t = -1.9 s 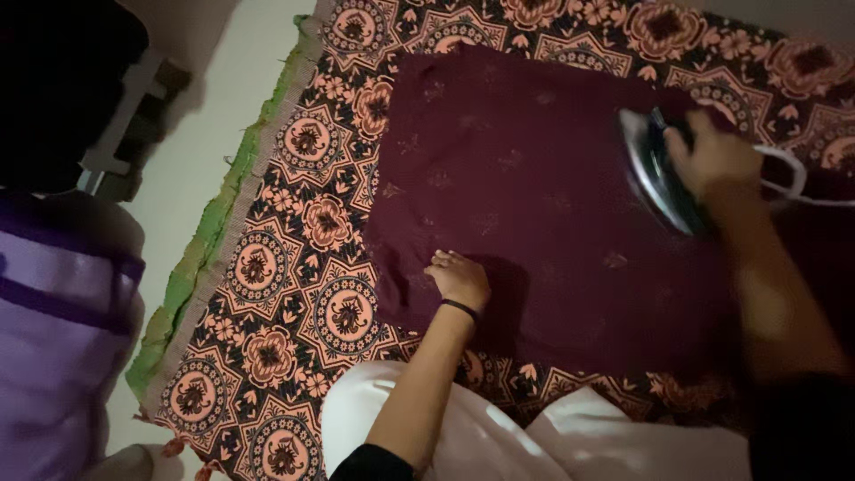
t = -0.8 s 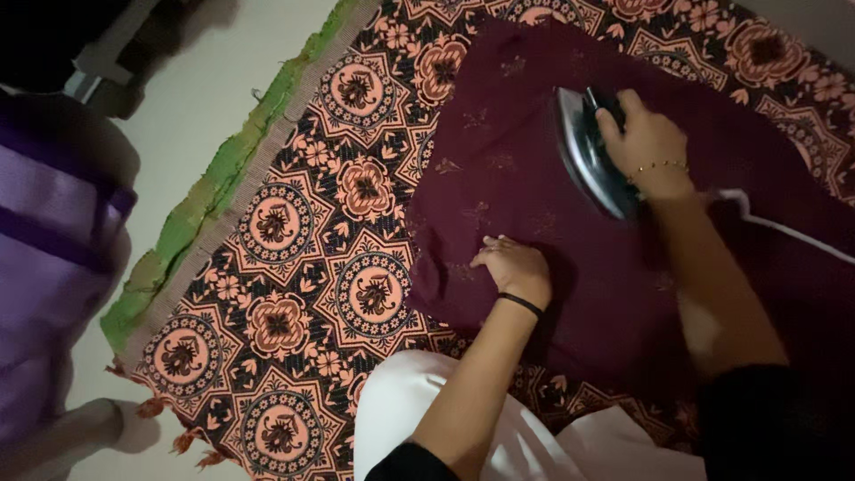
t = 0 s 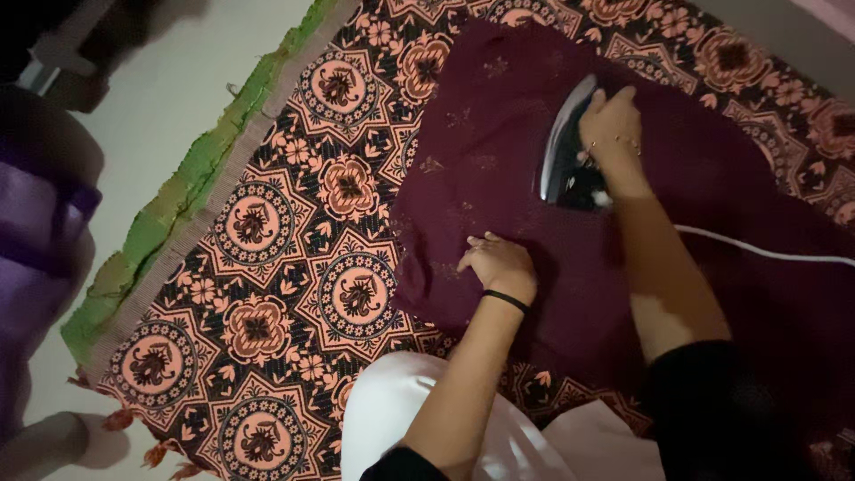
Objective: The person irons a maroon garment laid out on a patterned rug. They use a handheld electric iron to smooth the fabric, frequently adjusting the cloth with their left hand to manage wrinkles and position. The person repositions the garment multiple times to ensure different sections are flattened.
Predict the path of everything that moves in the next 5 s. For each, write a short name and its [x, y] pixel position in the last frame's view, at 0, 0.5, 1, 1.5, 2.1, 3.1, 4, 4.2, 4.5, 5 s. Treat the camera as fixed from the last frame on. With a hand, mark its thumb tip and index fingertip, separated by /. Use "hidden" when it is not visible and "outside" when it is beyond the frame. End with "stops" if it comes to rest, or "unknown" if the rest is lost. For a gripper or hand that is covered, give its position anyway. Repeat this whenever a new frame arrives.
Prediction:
black and silver electric iron: [574, 147] [518, 188] [487, 184] [471, 183] [486, 158] [446, 254] [530, 282] [542, 301] [612, 197] [571, 208]
maroon garment: [608, 234] [603, 234] [592, 228] [579, 229] [597, 210] [582, 203] [598, 211] [602, 209] [591, 215] [605, 234]
left hand: [511, 254]/[485, 231] [512, 251]/[489, 234] [501, 253]/[491, 253] [491, 249]/[482, 249] [407, 204]/[388, 191] [351, 270]/[331, 278] [382, 199]/[369, 204] [378, 203]/[368, 210] [361, 210]/[354, 219] [380, 249]/[341, 242]
right hand: [599, 95]/[614, 105] [517, 159]/[536, 155] [474, 160]/[489, 145] [458, 160]/[470, 144] [467, 127]/[483, 116] [435, 248]/[437, 231] [515, 280]/[521, 258] [539, 301]/[533, 282] [615, 170]/[634, 158] [569, 183]/[582, 164]

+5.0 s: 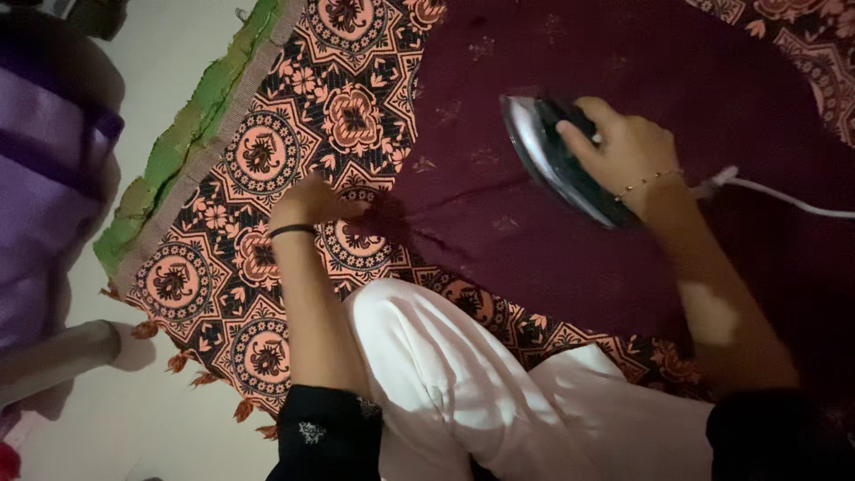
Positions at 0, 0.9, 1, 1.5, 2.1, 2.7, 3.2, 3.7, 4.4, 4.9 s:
black and silver electric iron: [566, 158] [569, 141] [572, 142] [560, 60] [497, 151] [524, 66] [524, 90] [517, 94] [564, 108] hidden
maroon garment: [608, 187] [599, 179] [598, 179] [594, 175] [602, 196] [586, 185] [590, 194] [585, 201] [585, 187] [584, 181]
right hand: [563, 130]/[581, 107] [559, 142]/[565, 125] [557, 135]/[564, 115] [539, 14]/[552, 31] [486, 121]/[502, 106] [514, 15]/[531, 14] [516, 43]/[533, 40] [511, 52]/[529, 51] [558, 77]/[576, 64] unknown

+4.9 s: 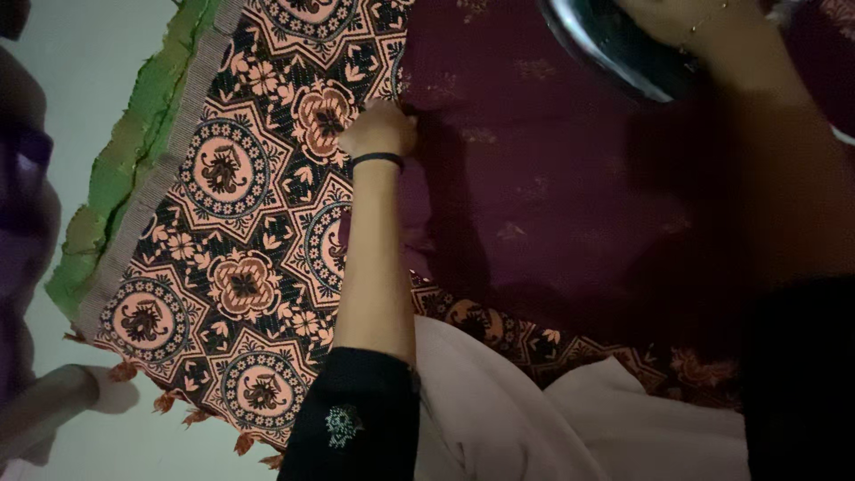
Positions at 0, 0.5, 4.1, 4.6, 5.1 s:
black and silver electric iron: hidden hidden [479, 76] [502, 72] [526, 67]
maroon garment: [588, 154] [584, 151] [578, 175] [593, 195] [584, 180]
left hand: [404, 117]/[380, 119] [576, 215]/[578, 206] [602, 298]/[606, 272] [454, 112]/[445, 116] [416, 105]/[399, 120]

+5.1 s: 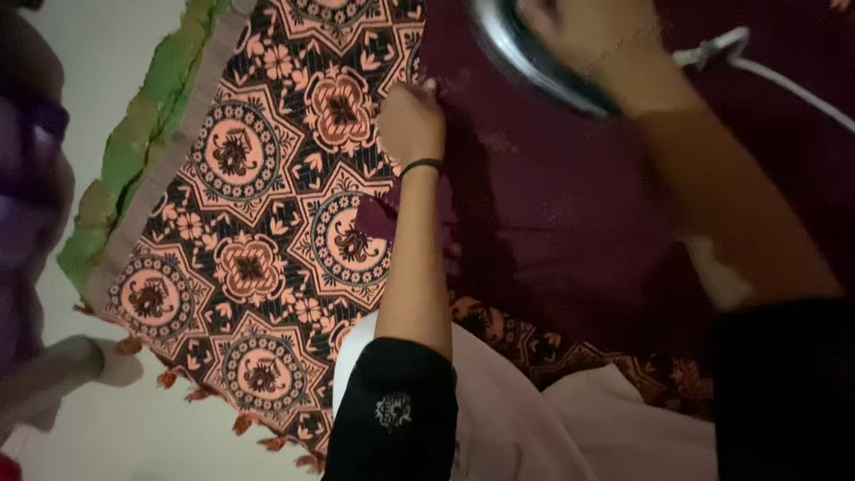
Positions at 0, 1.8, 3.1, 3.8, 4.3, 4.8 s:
black and silver electric iron: [545, 48] [587, 14] [617, 192] [788, 300] outside outside
maroon garment: [601, 167] [602, 150] [602, 138] [573, 136] [623, 116] [604, 129]
left hand: [431, 89]/[413, 104] [415, 76]/[402, 118] [404, 68]/[386, 92] outside [518, 84]/[490, 63] [545, 181]/[546, 173]
right hand: [519, 11]/[537, 1] outside [622, 184]/[638, 165] [824, 294]/outside outside outside

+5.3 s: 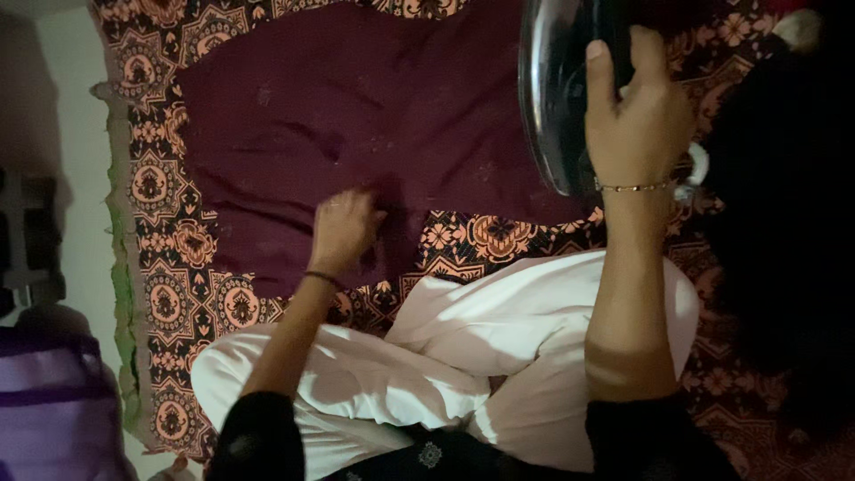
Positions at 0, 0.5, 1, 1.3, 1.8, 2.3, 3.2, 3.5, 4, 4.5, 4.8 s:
black and silver electric iron: [574, 83] [584, 41] [624, 27] outside outside outside outside outside outside outside outside
maroon garment: [374, 134] [368, 150] [343, 166] [332, 179] [336, 167] [336, 167] [324, 162] [327, 165] [332, 164] [337, 164] [313, 172]
left hand: [380, 214]/[365, 196] [419, 210]/[425, 193] [380, 250]/[362, 248] [435, 223]/[428, 219] [365, 179]/[356, 184] [363, 187]/[355, 182] [355, 186]/[348, 183] [358, 191]/[353, 189] [362, 194]/[358, 193] [358, 188]/[352, 187] [340, 113]/[348, 84]
right hand: [597, 55]/[625, 32] [631, 43]/[653, 16] [659, 37]/[731, 20] [520, 40]/[587, 26] outside outside outside outside outside [531, 18]/[555, 1] [438, 132]/[430, 99]

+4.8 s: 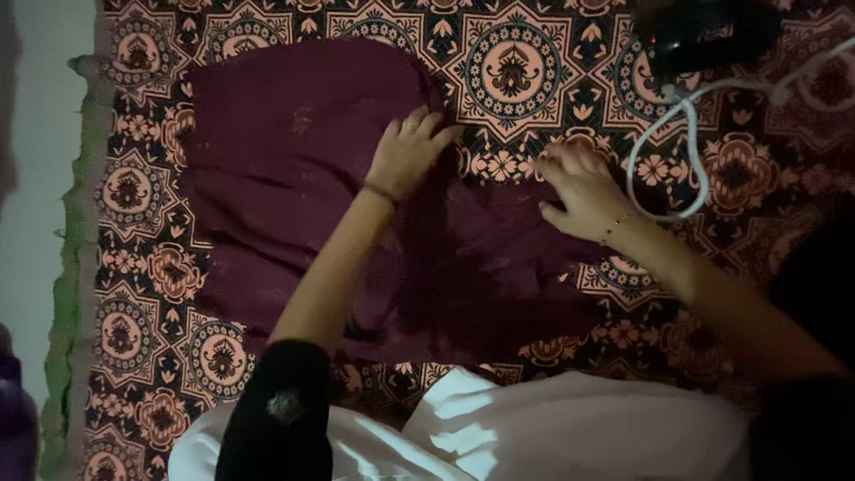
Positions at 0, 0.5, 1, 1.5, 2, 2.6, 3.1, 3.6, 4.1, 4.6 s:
black and silver electric iron: [704, 32] [704, 32] [704, 32] [704, 32] [704, 32] [704, 32] [704, 32] [704, 32] [704, 32] [725, 42]
maroon garment: [387, 214] [429, 221] [444, 103] [375, 113] [379, 175] [390, 167] [401, 171] [386, 151] [391, 136] [379, 147]
left hand: [434, 157]/[451, 128] [387, 177]/[381, 144] [178, 121]/[159, 118] [171, 219]/[162, 205] [156, 278]/[130, 277] [536, 296]/[524, 262] [544, 268]/[541, 244] [530, 48]/[538, 19] [550, 6]/outside [535, 262]/[542, 229]
right hand: [544, 204]/[544, 168] [673, 142]/[686, 130] [700, 64]/[706, 41] [615, 173]/[612, 159] [556, 289]/[547, 276] [605, 225]/[623, 218] [644, 171]/[659, 172] [622, 78]/[620, 56] [605, 61]/[606, 44] [720, 41]/[735, 23]

